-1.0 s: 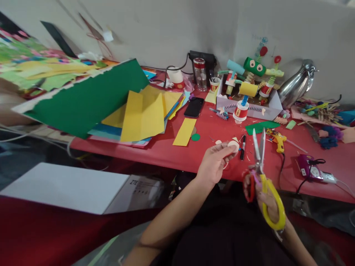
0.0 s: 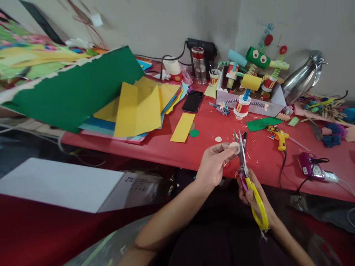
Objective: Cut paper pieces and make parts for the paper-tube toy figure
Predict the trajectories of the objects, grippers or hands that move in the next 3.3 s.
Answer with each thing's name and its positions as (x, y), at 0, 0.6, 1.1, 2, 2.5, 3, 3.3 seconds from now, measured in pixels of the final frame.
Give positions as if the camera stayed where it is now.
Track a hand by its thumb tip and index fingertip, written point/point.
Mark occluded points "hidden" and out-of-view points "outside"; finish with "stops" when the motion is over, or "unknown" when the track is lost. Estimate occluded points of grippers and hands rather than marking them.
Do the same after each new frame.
small pale paper circle: (235, 148) (231, 149) (229, 147) (228, 144) (226, 143) (224, 142) (223, 141)
left hand: (239, 147)/(234, 151) (238, 150)/(230, 149) (235, 148)/(230, 147) (232, 145)/(226, 146) (230, 145)/(226, 145) (228, 144)/(222, 144) (226, 143)/(222, 143)
right hand: (244, 190)/(239, 168) (244, 191)/(239, 172) (245, 192)/(240, 170) (245, 192)/(240, 175) (245, 192)/(236, 181) stops

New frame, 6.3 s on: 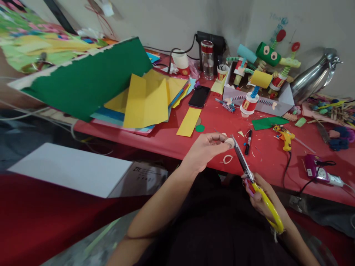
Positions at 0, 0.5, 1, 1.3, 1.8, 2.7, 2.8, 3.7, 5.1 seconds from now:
yellow and red handled scissors: hidden hidden hidden (251, 180) (250, 180) (255, 170) (254, 167) (263, 146) (246, 154)
small pale paper circle: (224, 134) (224, 134) (224, 134) (224, 134) (224, 134) (224, 134) (224, 134) (224, 134) (226, 126)
small pale paper circle: (229, 143) (229, 142) (228, 141) (227, 141) (226, 143) (228, 137) (228, 135) hidden hidden
left hand: (236, 144)/(229, 145) (234, 144)/(228, 143) (232, 142)/(227, 142) (232, 143)/(226, 142) (231, 144)/(228, 144) (231, 139)/(228, 139) (231, 137)/(228, 138) unknown

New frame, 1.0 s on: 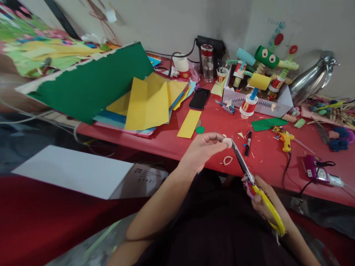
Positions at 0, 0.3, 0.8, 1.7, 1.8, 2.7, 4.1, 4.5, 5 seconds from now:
yellow and red handled scissors: hidden (251, 180) (250, 181) (255, 171) (254, 168) (262, 147) (246, 154) stops
small pale paper circle: (224, 136) (224, 136) (224, 136) (224, 136) (224, 136) (224, 136) (225, 127) (225, 129) (228, 131)
small pale paper circle: (227, 143) (226, 142) (226, 144) (228, 138) (228, 136) hidden hidden hidden (225, 127)

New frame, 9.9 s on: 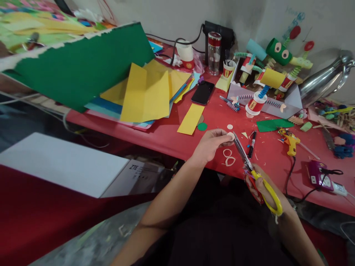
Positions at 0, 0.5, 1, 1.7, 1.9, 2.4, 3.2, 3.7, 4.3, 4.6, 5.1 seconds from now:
yellow and red handled scissors: (251, 168) (251, 167) (250, 165) (249, 165) (248, 165) (248, 166) (249, 166) (249, 167) (271, 151) stops
small pale paper circle: (231, 136) (234, 137) (233, 136) (230, 134) (229, 134) (227, 133) (230, 137) (229, 136) (226, 135) (226, 128) (225, 126)
left hand: (235, 136)/(229, 139) (238, 136)/(233, 139) (238, 136)/(232, 138) (234, 134)/(228, 136) (233, 134)/(227, 136) (233, 132)/(227, 134) (234, 136)/(230, 138) (233, 135)/(228, 137) (225, 136)/(226, 138) (226, 128)/(223, 130) (213, 129)/(216, 122)
right hand: (255, 178)/(246, 175) (255, 175)/(249, 177) (252, 170)/(249, 177) (250, 169)/(249, 175) (249, 170)/(247, 176) (247, 171)/(245, 174) (251, 171)/(247, 174) (249, 172)/(245, 172) (269, 159)/(273, 152) (263, 158)/(264, 151) (234, 165)/(232, 157)

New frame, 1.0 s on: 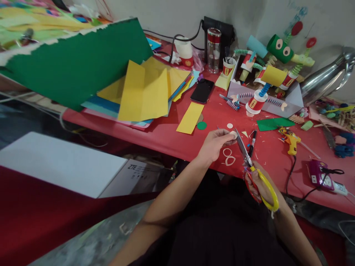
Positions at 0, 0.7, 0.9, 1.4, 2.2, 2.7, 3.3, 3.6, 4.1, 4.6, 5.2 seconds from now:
yellow and red handled scissors: (251, 165) (249, 165) (249, 165) (248, 166) (249, 166) (249, 167) (271, 150) stops
small pale paper circle: (233, 135) (230, 134) (229, 134) (227, 133) (230, 136) (229, 135) (226, 135) (226, 127) stops
left hand: (238, 135)/(232, 137) (234, 133)/(228, 135) (233, 133)/(227, 135) (233, 131)/(227, 133) (234, 135)/(229, 137) (234, 134)/(228, 136) (224, 135)/(226, 137) (226, 127)/(223, 129) (213, 128)/(216, 121) (229, 152)/(235, 144) (236, 169)/(242, 157)
right hand: (253, 170)/(250, 176) (250, 169)/(249, 175) (249, 169)/(248, 175) (247, 171)/(245, 174) (251, 171)/(247, 174) (250, 171)/(245, 172) (269, 158)/(273, 151) (263, 158)/(264, 150) (234, 164)/(232, 156) (237, 162)/(234, 155) (242, 162)/(236, 159)

